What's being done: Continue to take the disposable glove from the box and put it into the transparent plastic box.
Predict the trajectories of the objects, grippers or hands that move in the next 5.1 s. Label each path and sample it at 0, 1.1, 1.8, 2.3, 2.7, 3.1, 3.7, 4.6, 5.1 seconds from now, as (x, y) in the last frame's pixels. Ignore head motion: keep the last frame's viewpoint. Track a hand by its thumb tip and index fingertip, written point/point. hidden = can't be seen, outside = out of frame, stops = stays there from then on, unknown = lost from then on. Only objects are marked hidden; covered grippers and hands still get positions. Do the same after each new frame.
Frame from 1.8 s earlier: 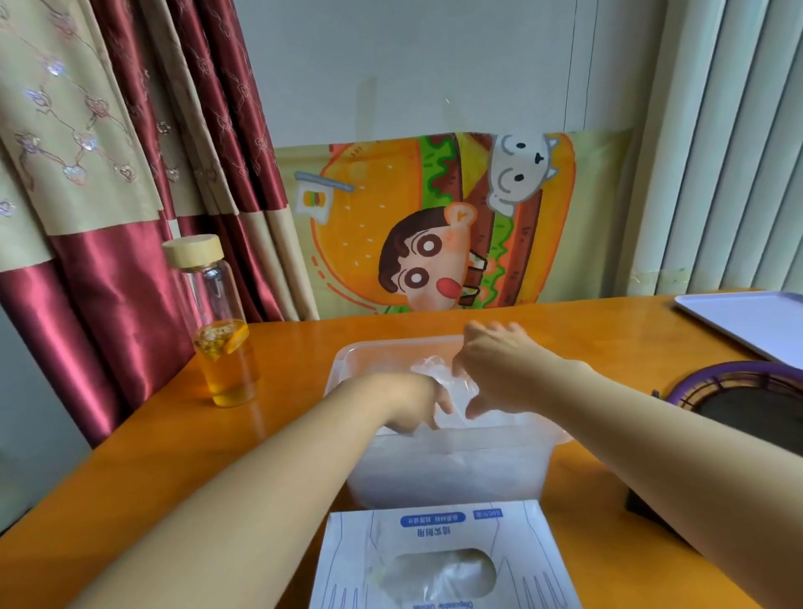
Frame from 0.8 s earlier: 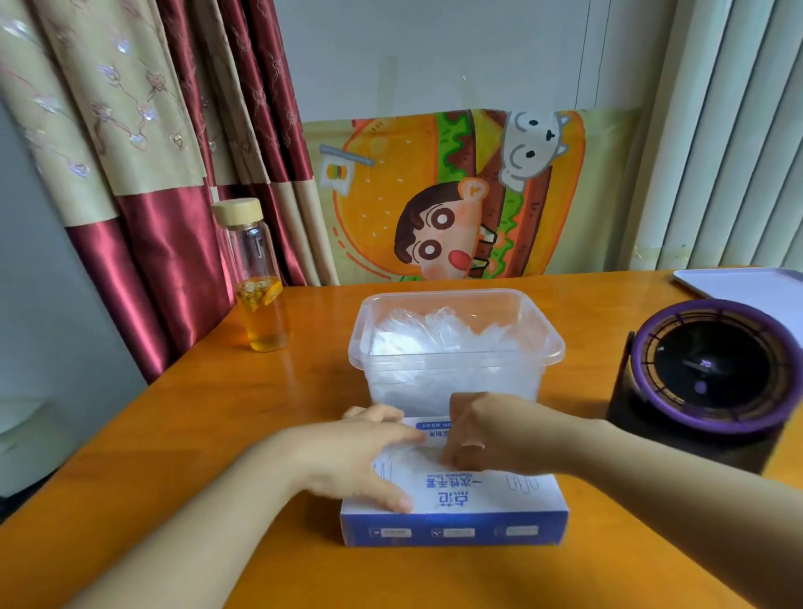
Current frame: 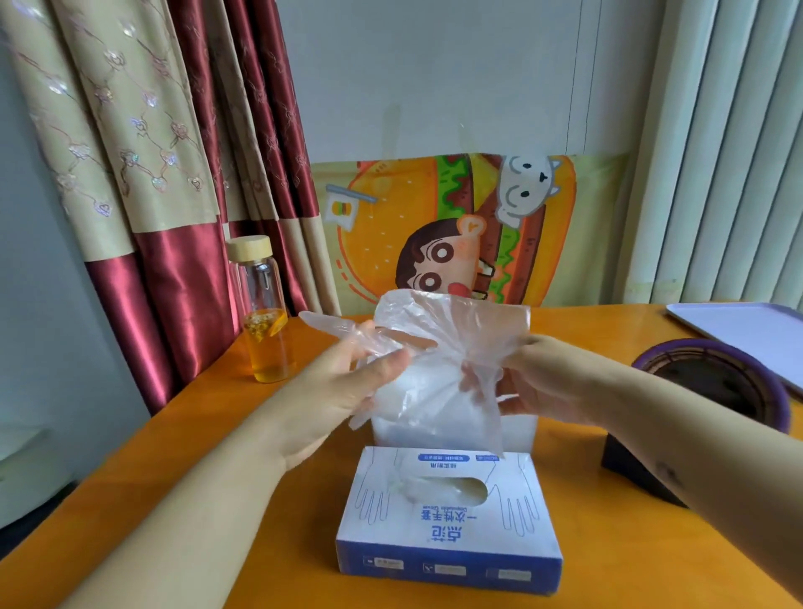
clear disposable glove: (433, 364) (426, 352) (452, 372) hidden hidden hidden hidden hidden hidden
clear disposable glove: hidden hidden hidden (427, 491) (436, 481) (431, 407) (415, 377) (469, 380) (455, 375)
left hand: (422, 361)/(408, 334) (365, 279)/(371, 252) (434, 401)/(433, 384) (419, 509)/(436, 448) (421, 521)/(432, 466) (420, 385)/(400, 338) (419, 318)/(416, 334) (437, 392)/(451, 380) (421, 399)/(423, 380)
right hand: (476, 365)/(454, 372) (486, 362)/(466, 337) (483, 369)/(478, 345) (445, 493)/(422, 492) (428, 431)/(426, 437) (463, 353)/(445, 361) (422, 360)/(407, 347) (476, 363)/(494, 354) (498, 365)/(484, 355)

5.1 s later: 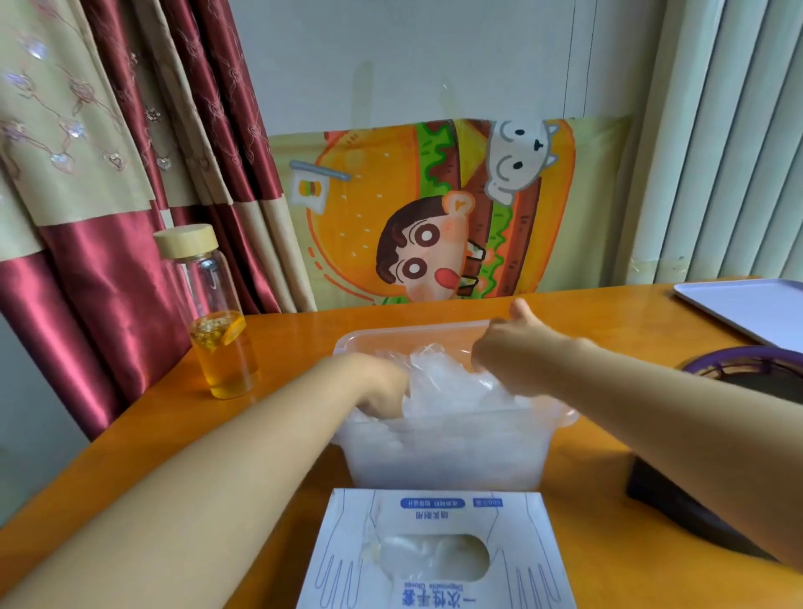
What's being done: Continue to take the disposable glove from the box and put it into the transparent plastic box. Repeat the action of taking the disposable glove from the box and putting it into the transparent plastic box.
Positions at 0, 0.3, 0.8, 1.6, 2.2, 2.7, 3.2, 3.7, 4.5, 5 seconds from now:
clear disposable glove: (445, 389) (427, 391) hidden hidden hidden hidden hidden hidden hidden hidden
clear disposable glove: hidden hidden hidden (459, 458) (429, 438) (411, 343) (424, 366) (438, 381) hidden hidden
clear disposable glove: hidden hidden hidden hidden hidden hidden hidden hidden (400, 550) (433, 463)
left hand: (405, 423)/(408, 394) (368, 378)/(420, 369) (416, 375)/(427, 387) outside/(422, 502) (418, 403)/(377, 315) (402, 304)/(367, 257) (303, 292)/(290, 232) (410, 426)/(424, 415) (380, 608)/(407, 505) outside/(405, 504)
right hand: (498, 375)/(479, 362) (459, 397)/(453, 402) (449, 360)/(460, 369) (439, 358)/(428, 364) (456, 416)/(430, 419) (402, 361)/(411, 311) (490, 382)/(471, 341) (480, 408)/(474, 381) (419, 549)/(403, 551) (447, 350)/(440, 370)

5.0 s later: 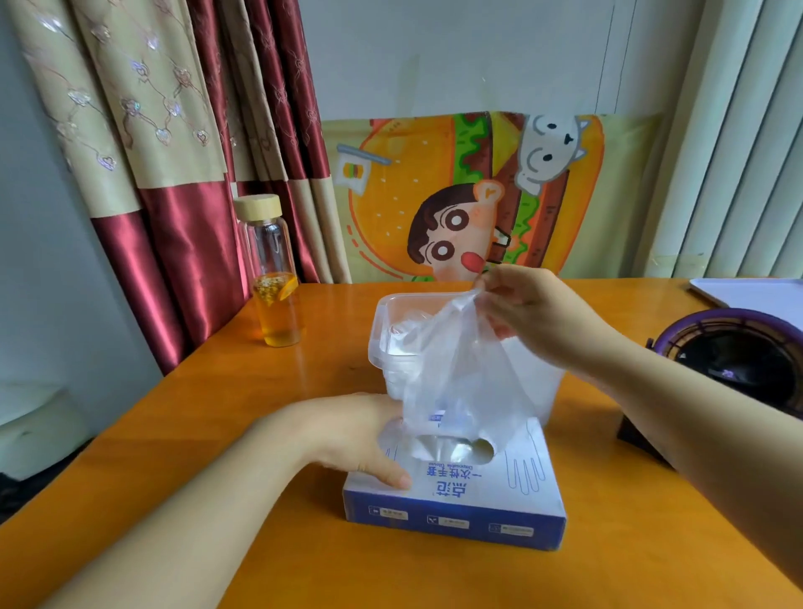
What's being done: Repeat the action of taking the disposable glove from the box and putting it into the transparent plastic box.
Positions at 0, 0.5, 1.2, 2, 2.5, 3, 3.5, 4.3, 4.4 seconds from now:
clear disposable glove: (462, 374) (451, 369) (414, 339) (474, 333) (464, 336) hidden hidden hidden hidden
clear disposable glove: hidden hidden hidden hidden hidden (425, 448) (463, 389) (470, 307) (469, 300)
left hand: (425, 483)/(434, 417) (471, 312)/(464, 290) (416, 280)/(423, 270) (419, 346)/(454, 346) (429, 334)/(443, 324) (417, 488)/(438, 412) (419, 492)/(437, 419) (445, 275)/(434, 299) (448, 270)/(437, 291)
right hand: (478, 293)/(471, 307) (470, 316)/(445, 319) (437, 323)/(432, 290) (519, 352)/(501, 325) (497, 334)/(491, 314) (445, 448)/(411, 441) (458, 321)/(445, 329) (523, 251)/(514, 252) (503, 246)/(497, 255)

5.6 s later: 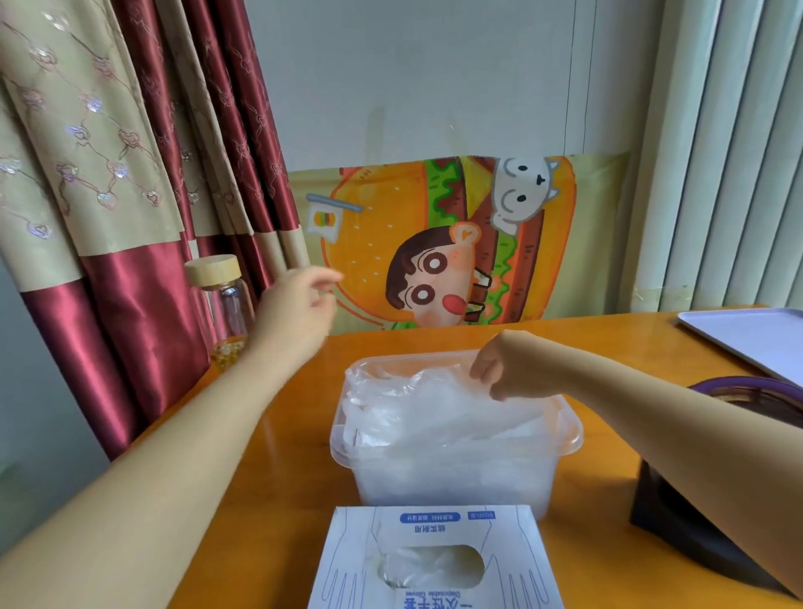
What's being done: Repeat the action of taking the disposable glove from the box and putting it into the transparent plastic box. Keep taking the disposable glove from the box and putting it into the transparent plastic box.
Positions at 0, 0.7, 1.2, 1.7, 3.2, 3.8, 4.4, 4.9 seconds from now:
clear disposable glove: (433, 402) (446, 412) hidden hidden hidden hidden hidden hidden
clear disposable glove: hidden hidden hidden (421, 565) (424, 404) (437, 380) (452, 400) (442, 413)
left hand: (332, 288)/(346, 271) (410, 449)/(434, 424) (371, 432)/(392, 419) outside/(406, 525) (420, 333)/(425, 362) (338, 305)/(333, 275) (438, 447)/(455, 416) (416, 457)/(427, 444)
right hand: (493, 390)/(466, 374) (490, 441)/(491, 428) (441, 476)/(417, 476) (424, 559)/(423, 559) (446, 374)/(429, 353) (486, 388)/(497, 338) (460, 401)/(443, 372) (484, 429)/(476, 427)

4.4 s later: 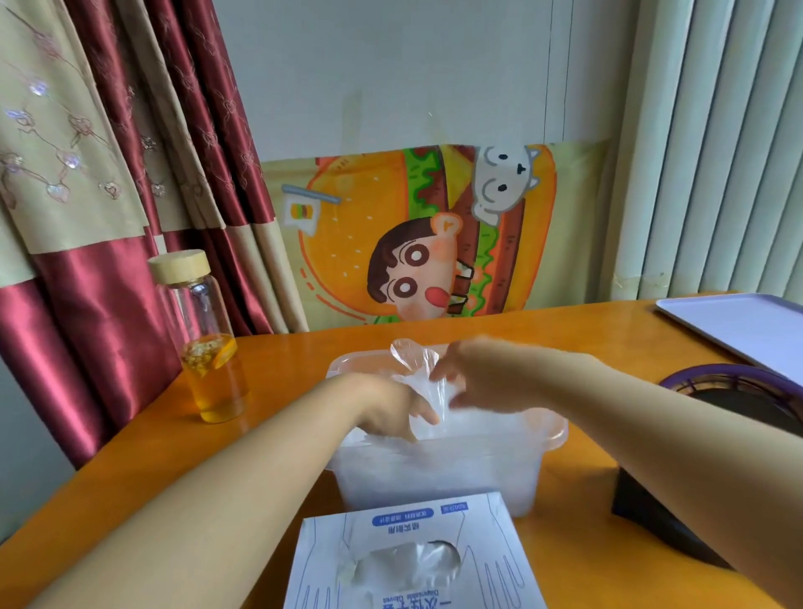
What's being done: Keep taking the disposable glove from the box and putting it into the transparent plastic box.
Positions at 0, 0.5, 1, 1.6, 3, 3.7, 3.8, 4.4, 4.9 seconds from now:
clear disposable glove: hidden hidden hidden (382, 573) (372, 577) (406, 436) (408, 442) (388, 353) (391, 358)
left hand: (419, 444)/(436, 411) (398, 455)/(409, 441) (325, 443)/(353, 428) outside/(393, 526) outside/(385, 509) (379, 601)/(367, 470) (369, 517)/(335, 392) (359, 312)/(364, 313) (334, 353)/(306, 327)
right hand: (441, 397)/(423, 367) (466, 423)/(459, 421) (419, 416)/(402, 408) (390, 566)/(380, 559) (365, 560)/(368, 552) (438, 356)/(411, 376) (435, 365)/(406, 384) (421, 503)/(420, 484) (469, 385)/(460, 347)

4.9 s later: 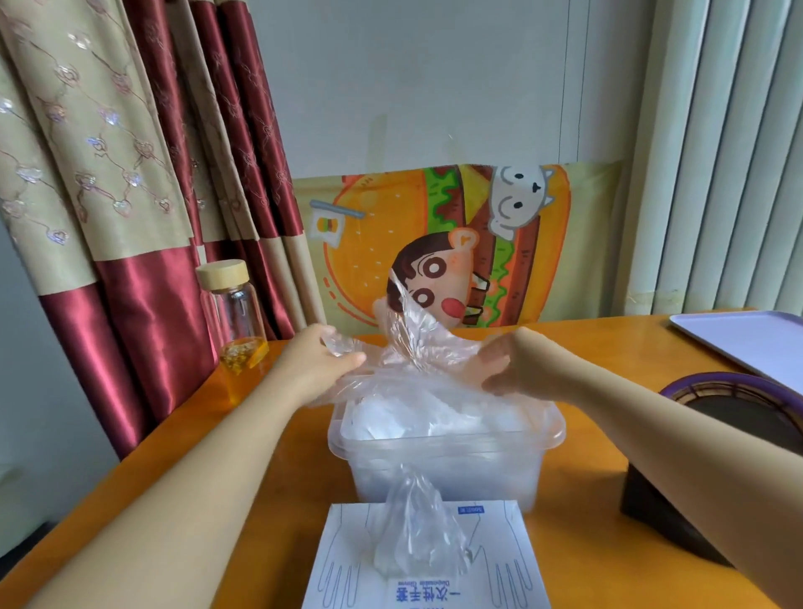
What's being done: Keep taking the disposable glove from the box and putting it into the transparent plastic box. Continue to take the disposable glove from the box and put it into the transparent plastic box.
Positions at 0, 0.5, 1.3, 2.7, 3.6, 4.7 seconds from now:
clear disposable glove: (414, 362) (441, 402) (437, 409) hidden hidden hidden
clear disposable glove: (418, 530) (418, 530) (418, 530) (422, 511) (435, 470) (443, 513)
left hand: (363, 355)/(336, 331) (400, 432)/(422, 420) (401, 409)/(408, 400) (424, 569)/(425, 516) (410, 569)/(391, 572) (432, 553)/(428, 523)
right hand: (485, 388)/(477, 353) (499, 415)/(491, 397) (469, 396)/(463, 372) (417, 431)/(403, 436) (430, 359)/(420, 359) (449, 501)/(456, 528)

